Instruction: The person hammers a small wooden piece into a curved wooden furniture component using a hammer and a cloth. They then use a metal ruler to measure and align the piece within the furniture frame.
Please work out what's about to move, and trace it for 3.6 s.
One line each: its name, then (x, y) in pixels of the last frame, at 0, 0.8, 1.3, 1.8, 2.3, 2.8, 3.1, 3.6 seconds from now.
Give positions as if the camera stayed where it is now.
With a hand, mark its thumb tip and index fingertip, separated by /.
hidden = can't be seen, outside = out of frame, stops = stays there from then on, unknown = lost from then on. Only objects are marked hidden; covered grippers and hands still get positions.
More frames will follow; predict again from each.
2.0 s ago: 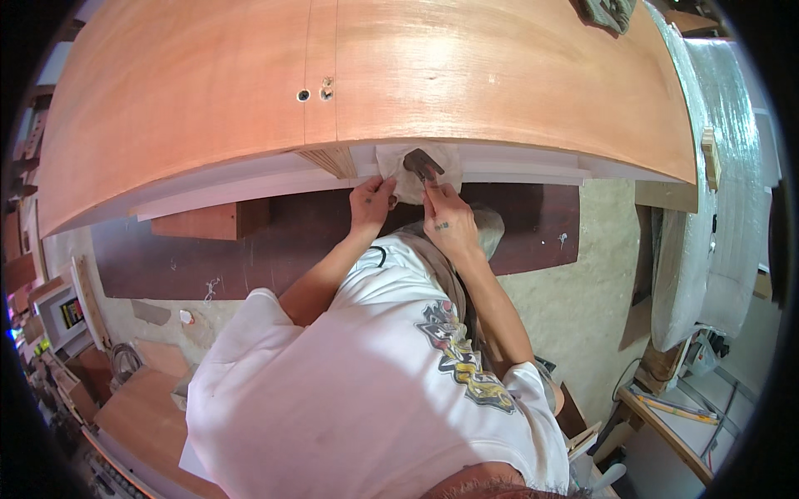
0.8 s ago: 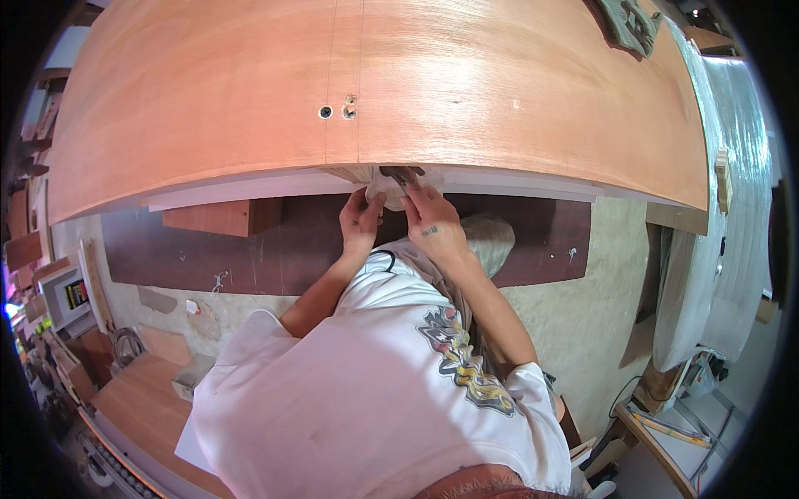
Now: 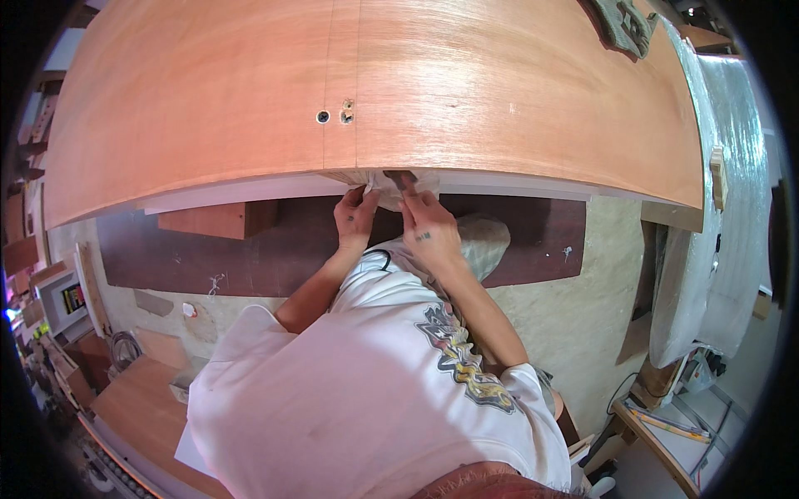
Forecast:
claw hammer with steel handle: (403, 182) (456, 204) (547, 302) (654, 212) (480, 5) (525, 30) stops
stained white cloth: (386, 188) (403, 201) (556, 246) (217, 3) (217, 8) (208, 15) stops
left hand: (373, 190)/(373, 185) (385, 187)/(376, 178) (507, 289)/(529, 266) (189, 66)/(165, 54) (158, 69)/(153, 60) (463, 212)/(476, 186) (465, 180)/(461, 160) (467, 182)/(456, 166)
right hand: (403, 204)/(401, 186) (446, 211)/(453, 188) (566, 270)/(561, 269) (659, 249)/(688, 210) (516, 42)/(534, 8) (498, 288)/(513, 288) (510, 290)/(516, 292) (518, 295)/(522, 294)

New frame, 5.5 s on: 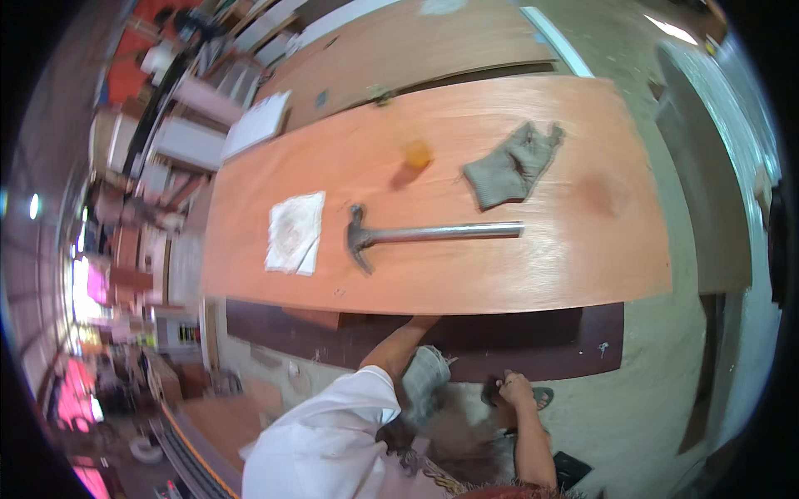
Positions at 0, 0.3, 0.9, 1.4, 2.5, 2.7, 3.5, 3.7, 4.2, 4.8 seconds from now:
stained white cloth: (295, 233) (295, 233) (301, 206) (201, 277) hidden (225, 469) outside hidden hidden hidden
rectangular metal can: hidden hidden hidden hidden hidden hidden (276, 425) (276, 425) (274, 416) (218, 366)
left hand: (450, 299)/(443, 299) (405, 339)/(405, 330) (303, 226)/(312, 230) (167, 317)/(191, 300) outside/(253, 474) outside/(228, 466) outside outside outside outside
right hand: (500, 379)/(505, 378) (515, 413)/(519, 408) (400, 433)/(422, 399) (204, 226)/(237, 248) unknown

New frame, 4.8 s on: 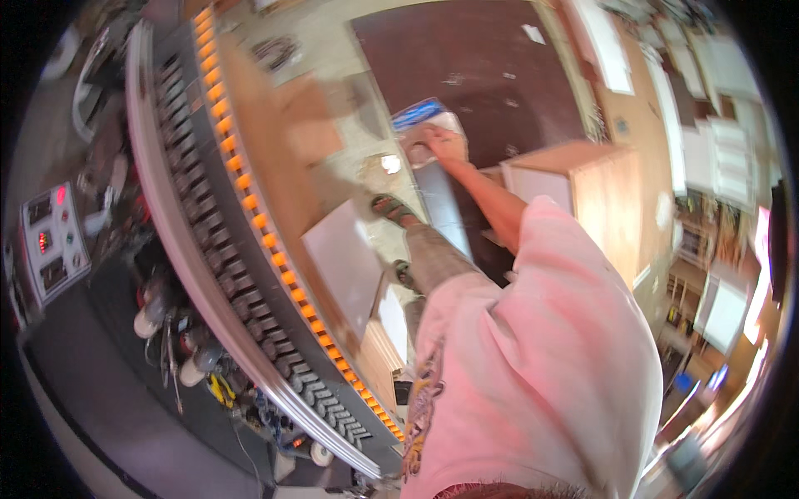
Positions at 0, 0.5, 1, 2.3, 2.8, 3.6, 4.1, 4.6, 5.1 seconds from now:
stained white cloth: hidden hidden (414, 302) (591, 300) stops
rectangular metal can: (427, 131) (601, 271) (631, 262) stops
left hand: (376, 379)/(374, 375) (381, 343)/(377, 334) (438, 314)/(431, 304) (730, 363)/(737, 355) unknown
right hand: (426, 131)/(429, 133) (645, 277)/(632, 285) (643, 263)/(634, 264) (578, 265)/(576, 266) (541, 185)/(556, 172) (535, 41)/(537, 48) outside outside outside

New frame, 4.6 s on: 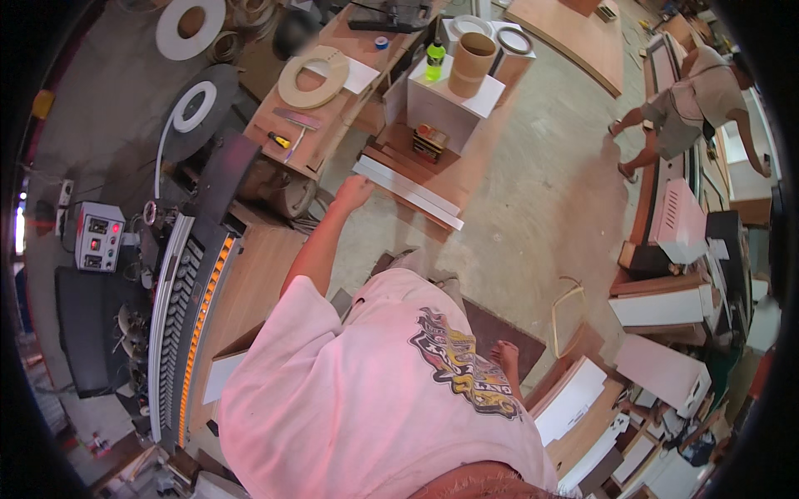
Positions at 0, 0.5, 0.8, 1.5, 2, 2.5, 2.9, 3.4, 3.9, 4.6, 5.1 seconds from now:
flat metal ruler: (296, 119) (296, 119) (296, 120) (386, 239) (314, 474) outside outside outside outside outside outside
left hand: (369, 189)/(365, 188) (320, 141)/(321, 131) (317, 135)/(323, 130) (422, 236)/(421, 228) (323, 467)/(322, 461) outside outside outside outside outside outside
right hand: (499, 339)/(498, 339) (505, 320)/(505, 319) (453, 312)/(454, 312) (394, 293)/(411, 295) (313, 455)/(310, 445) (284, 487)/(278, 479) outside outside outside outside outside

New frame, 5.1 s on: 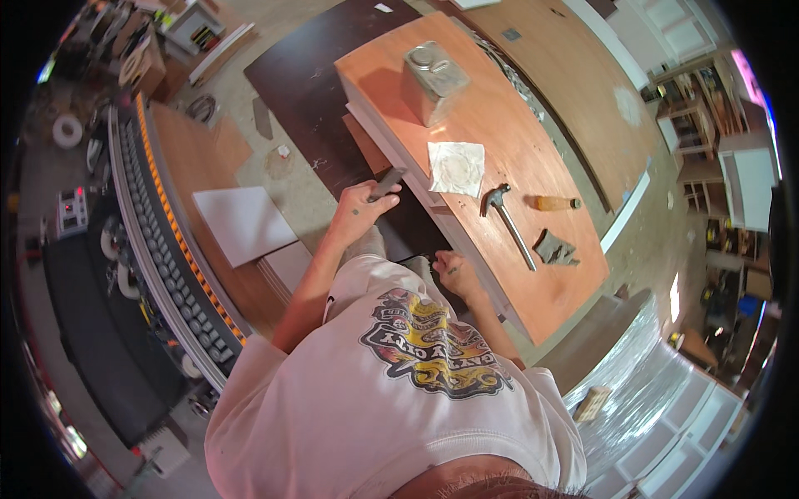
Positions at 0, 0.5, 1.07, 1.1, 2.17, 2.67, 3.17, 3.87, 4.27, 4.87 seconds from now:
flat metal ruler: (385, 186) (359, 259) (307, 224) (305, 225) (349, 145) hidden hidden (315, 152) (275, 159) (341, 146)
left hand: (391, 202)/(396, 198) (349, 261)/(357, 261) (299, 229)/(293, 232) (297, 229)/(290, 233) (346, 137)/(356, 138) unknown
right hand: (434, 264)/(438, 256) (401, 278)/(410, 278) (348, 286)/(351, 289) (347, 285)/(350, 288) (374, 181)/(379, 170) (387, 198)/(385, 192) (381, 147)/(385, 144) (357, 202)/(355, 198) (354, 207)/(348, 204) (350, 174)/(354, 162)

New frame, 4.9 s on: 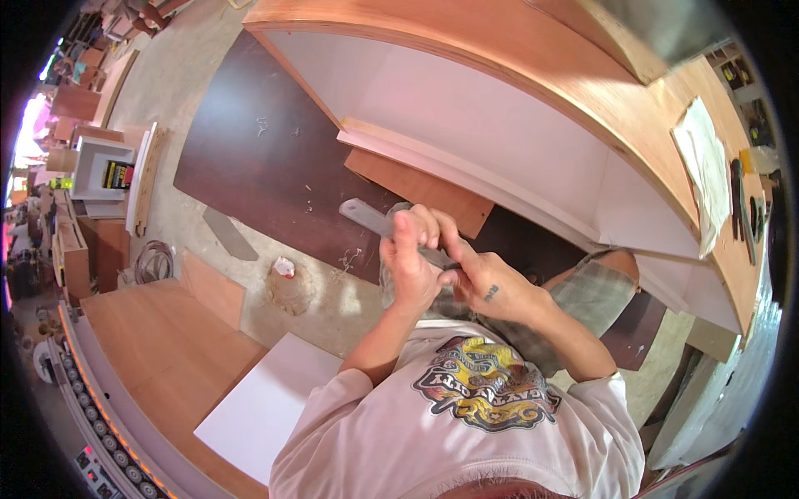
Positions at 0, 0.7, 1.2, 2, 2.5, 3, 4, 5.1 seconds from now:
flat metal ruler: (397, 233) (480, 155) (452, 151) (457, 161) (468, 158) (474, 167) (498, 180) (497, 179)
left hand: (392, 220)/(422, 239) (422, 155)/(430, 141) (422, 154)/(429, 145) (423, 167)/(429, 153) (439, 170)/(437, 157) (437, 172)/(440, 159) (455, 185)/(460, 171) (463, 184)/(459, 173)
right hand: (455, 285)/(446, 247) (513, 177)/(515, 177) (490, 163)/(492, 161) (492, 177)/(493, 177) (508, 175)/(512, 173) (513, 184)/(513, 183) (538, 202)/(538, 200) (535, 196)/(537, 196)

